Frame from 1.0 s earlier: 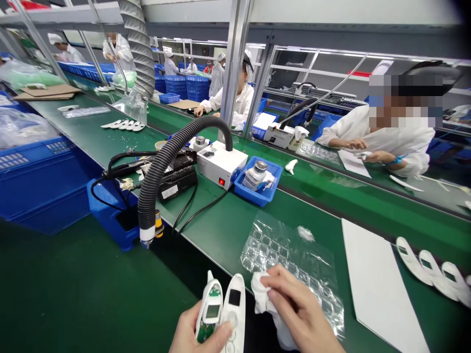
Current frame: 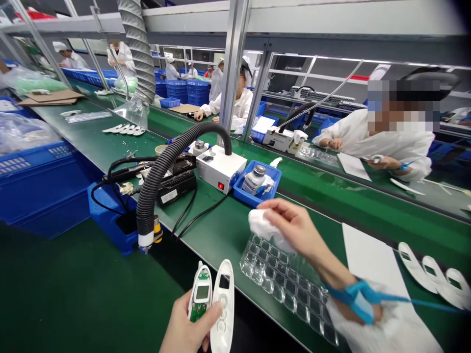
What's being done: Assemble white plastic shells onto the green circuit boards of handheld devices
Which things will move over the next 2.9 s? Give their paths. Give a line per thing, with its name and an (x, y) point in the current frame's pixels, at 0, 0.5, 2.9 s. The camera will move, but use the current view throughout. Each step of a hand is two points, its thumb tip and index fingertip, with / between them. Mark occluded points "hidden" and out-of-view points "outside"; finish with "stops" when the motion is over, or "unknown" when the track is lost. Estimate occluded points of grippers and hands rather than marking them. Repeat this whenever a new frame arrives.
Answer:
white device body with green circuit board: (200, 294) (207, 307) hidden
white front shell with display window: (223, 306) (229, 321) hidden
white wiping cloth: (265, 227) (238, 310) (270, 194)
left hand: (228, 298)/(214, 313) (231, 311)/(222, 320) unknown
right hand: (263, 214)/(259, 214) (258, 316)/(229, 311) (296, 234)/(285, 233)

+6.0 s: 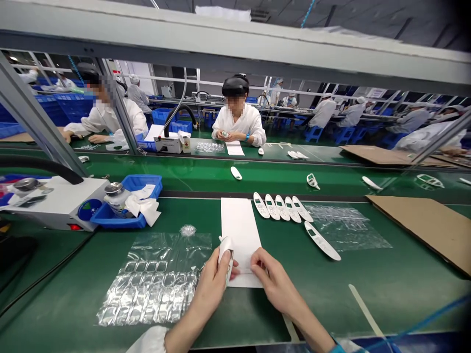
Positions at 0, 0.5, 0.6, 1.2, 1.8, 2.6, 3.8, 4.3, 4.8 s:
white device body with green circuit board: (224, 261) (213, 293) (211, 294) (208, 296) (205, 299) (204, 302) (197, 244) (248, 174) hidden
white front shell with display window: (227, 261) (215, 292) (212, 293) (210, 295) (207, 298) (205, 301) (197, 241) (248, 173) hidden
white device body with green circuit board: (313, 181) (313, 181) (313, 181) (313, 181) (313, 181) (313, 181) (313, 181) (242, 202) (207, 212)
left hand: (229, 248)/(235, 257) (206, 263)/(224, 293) (205, 263)/(223, 293) (203, 265)/(223, 298) (198, 267)/(220, 304) (212, 283)/(215, 277) unknown
right hand: (252, 260)/(255, 270) (222, 270)/(223, 286) (220, 269)/(221, 284) (218, 269)/(218, 282) (216, 271)/(217, 286) (212, 275)/(212, 288) (208, 217)/(208, 224) (239, 174)/(245, 171) (219, 193)/(218, 199)

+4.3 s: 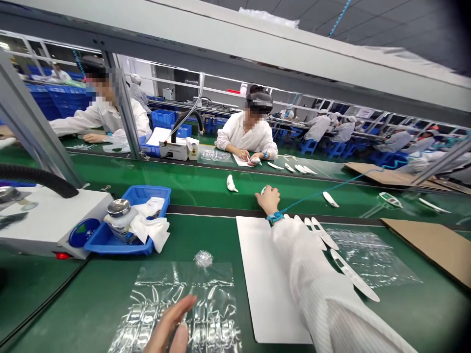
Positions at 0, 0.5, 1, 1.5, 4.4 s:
white device body with green circuit board: (295, 250) (236, 246) outside outside hidden
right hand: (256, 190)/(261, 187) (248, 219)/(243, 225) (234, 335)/(232, 336) outside (179, 311)/(180, 324)

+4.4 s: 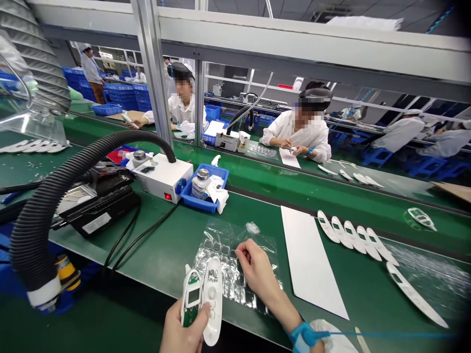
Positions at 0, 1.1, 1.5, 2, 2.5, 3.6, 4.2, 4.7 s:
white device body with green circuit board: hidden (197, 300) (196, 303) (166, 316) outside outside outside outside
white front shell with display window: hidden (218, 305) (217, 307) (195, 310) (61, 342) outside outside outside
small clear display lens: hidden (220, 279) (219, 281) (192, 284) (69, 317) (69, 331) (157, 336) (166, 332)
right hand: (240, 249)/(240, 257) (225, 276)/(229, 285) (222, 281)/(230, 292) (186, 304)/(184, 305) (78, 306)/(73, 331) (77, 318)/(74, 341) (168, 349)/outside (179, 345)/outside

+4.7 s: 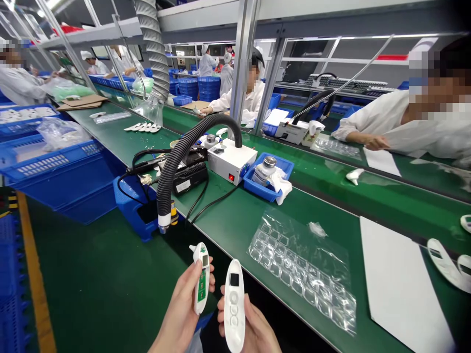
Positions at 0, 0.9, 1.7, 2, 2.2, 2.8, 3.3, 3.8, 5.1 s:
white device body with green circuit board: (201, 278) (246, 295) (342, 336) outside (389, 289) (409, 309) (393, 329) (390, 331) (353, 246)
white front shell with display window: (234, 305) (251, 296) (349, 339) outside (395, 293) (414, 311) (396, 330) (393, 331) (353, 243)
small clear display lens: (235, 279) hidden hidden hidden hidden (420, 298) (399, 313) (395, 315) (376, 246)
left hand: (204, 260)/(209, 258) (259, 290)/(251, 276) unknown
right hand: (248, 293)/(224, 291) (252, 309)/(246, 283) unknown

